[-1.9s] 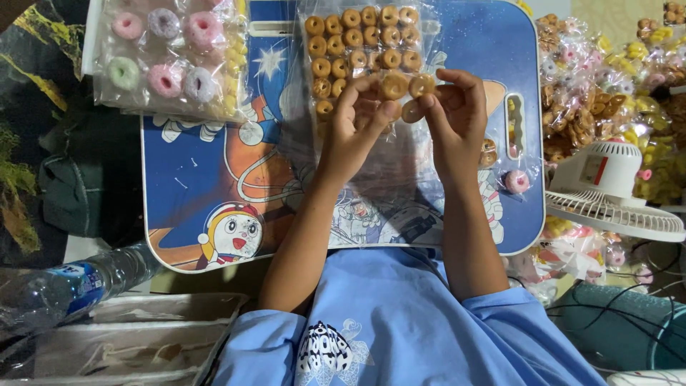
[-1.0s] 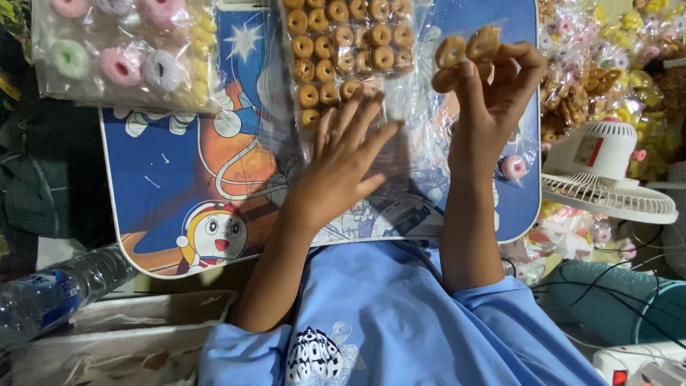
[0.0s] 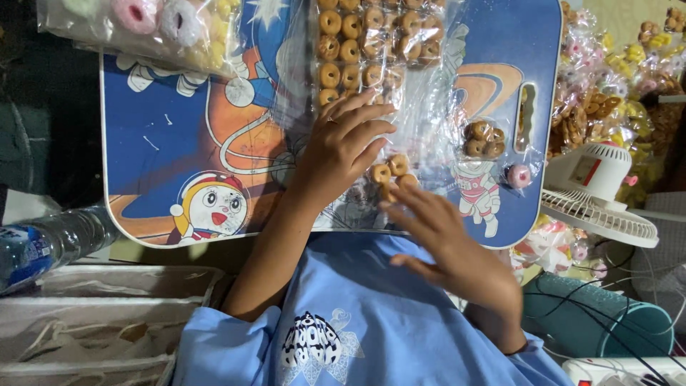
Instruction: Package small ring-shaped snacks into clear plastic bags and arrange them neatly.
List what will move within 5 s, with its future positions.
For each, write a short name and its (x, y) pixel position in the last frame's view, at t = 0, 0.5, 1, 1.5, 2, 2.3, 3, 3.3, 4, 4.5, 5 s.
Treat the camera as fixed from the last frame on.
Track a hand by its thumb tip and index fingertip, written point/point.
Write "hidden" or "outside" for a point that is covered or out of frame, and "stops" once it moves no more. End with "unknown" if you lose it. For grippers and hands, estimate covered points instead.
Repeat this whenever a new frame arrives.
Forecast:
small packet of four brown ring snacks: (393, 177) (403, 155) (413, 149) (419, 131) (422, 113) (423, 114) (429, 104) (428, 105) (427, 101) (425, 88) (426, 84)
left hand: (386, 140)/(394, 131) (387, 143)/(394, 131) (388, 146)/(394, 131) (390, 146)/(387, 142) (393, 152)/(391, 144) (372, 195)/(381, 166) (397, 126)/(409, 96) (390, 130)/(404, 102) stops
right hand: (389, 259)/(381, 208) (358, 218)/(374, 165) (352, 205)/(387, 153) (350, 184)/(388, 137) (356, 169)/(382, 133) (376, 171)/(400, 114) (392, 155)/(404, 105) (393, 155)/(402, 110) (388, 163)/(398, 115) (392, 160)/(400, 110) (382, 151)/(398, 110)

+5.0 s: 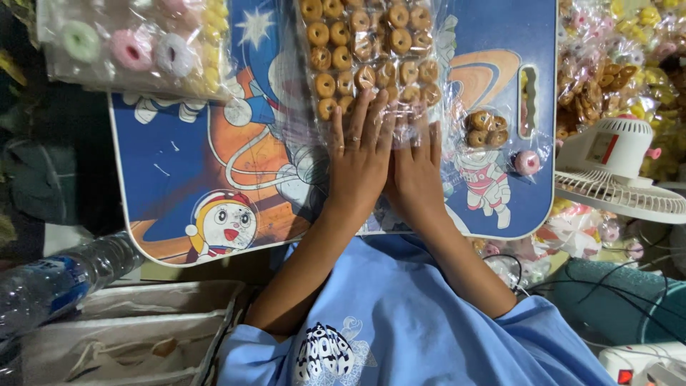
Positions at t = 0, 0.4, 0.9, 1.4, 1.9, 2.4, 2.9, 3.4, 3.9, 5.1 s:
left hand: (389, 130)/(396, 104) (391, 130)/(394, 111) (390, 135)/(396, 109) (389, 135)/(394, 115) (389, 135)/(387, 124) (391, 137)/(389, 124) (387, 140)/(388, 124) (370, 155)/(401, 111) (389, 145)/(406, 123) (444, 177)/(450, 122)
right hand: (382, 154)/(392, 113) (378, 157)/(389, 116) (381, 157)/(392, 116) (380, 161)/(393, 119) (387, 155)/(389, 125) (387, 161)/(391, 128) (386, 165)/(391, 126) (519, 150)/(548, 97) (487, 145)/(520, 110) (471, 143)/(518, 86)

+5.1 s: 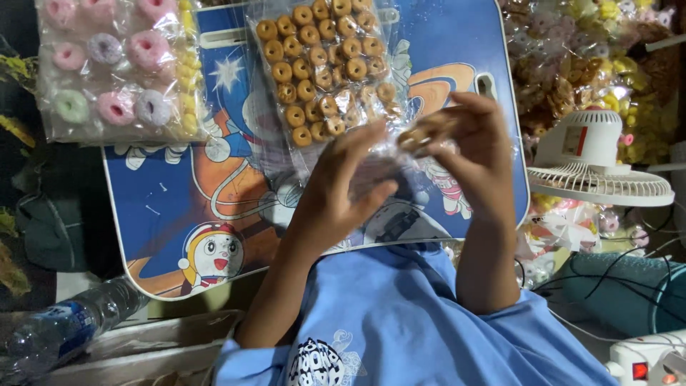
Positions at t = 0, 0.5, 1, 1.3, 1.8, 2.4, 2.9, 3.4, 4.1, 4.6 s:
small packet of four brown ring snacks: (427, 133) (357, 137) (367, 143) (362, 148) (365, 146) (363, 143) (378, 135) (361, 132) (360, 125) (369, 127)
left hand: (394, 183)/(390, 133) (361, 142)/(355, 117) (366, 153)/(354, 120) (366, 151)/(353, 130) (366, 153)/(347, 125) (362, 152)/(356, 134) (351, 153)/(343, 120) (359, 150)/(330, 109) (349, 141)/(339, 131) (354, 139)/(348, 134)
right hand: (422, 149)/(454, 93) (371, 149)/(381, 121) (383, 148)/(396, 134) (373, 159)/(390, 137) (378, 152)/(393, 135) (383, 147)/(390, 130) (392, 137)/(395, 142) (399, 130)/(410, 110) (379, 143)/(401, 110) (382, 142)/(393, 114)

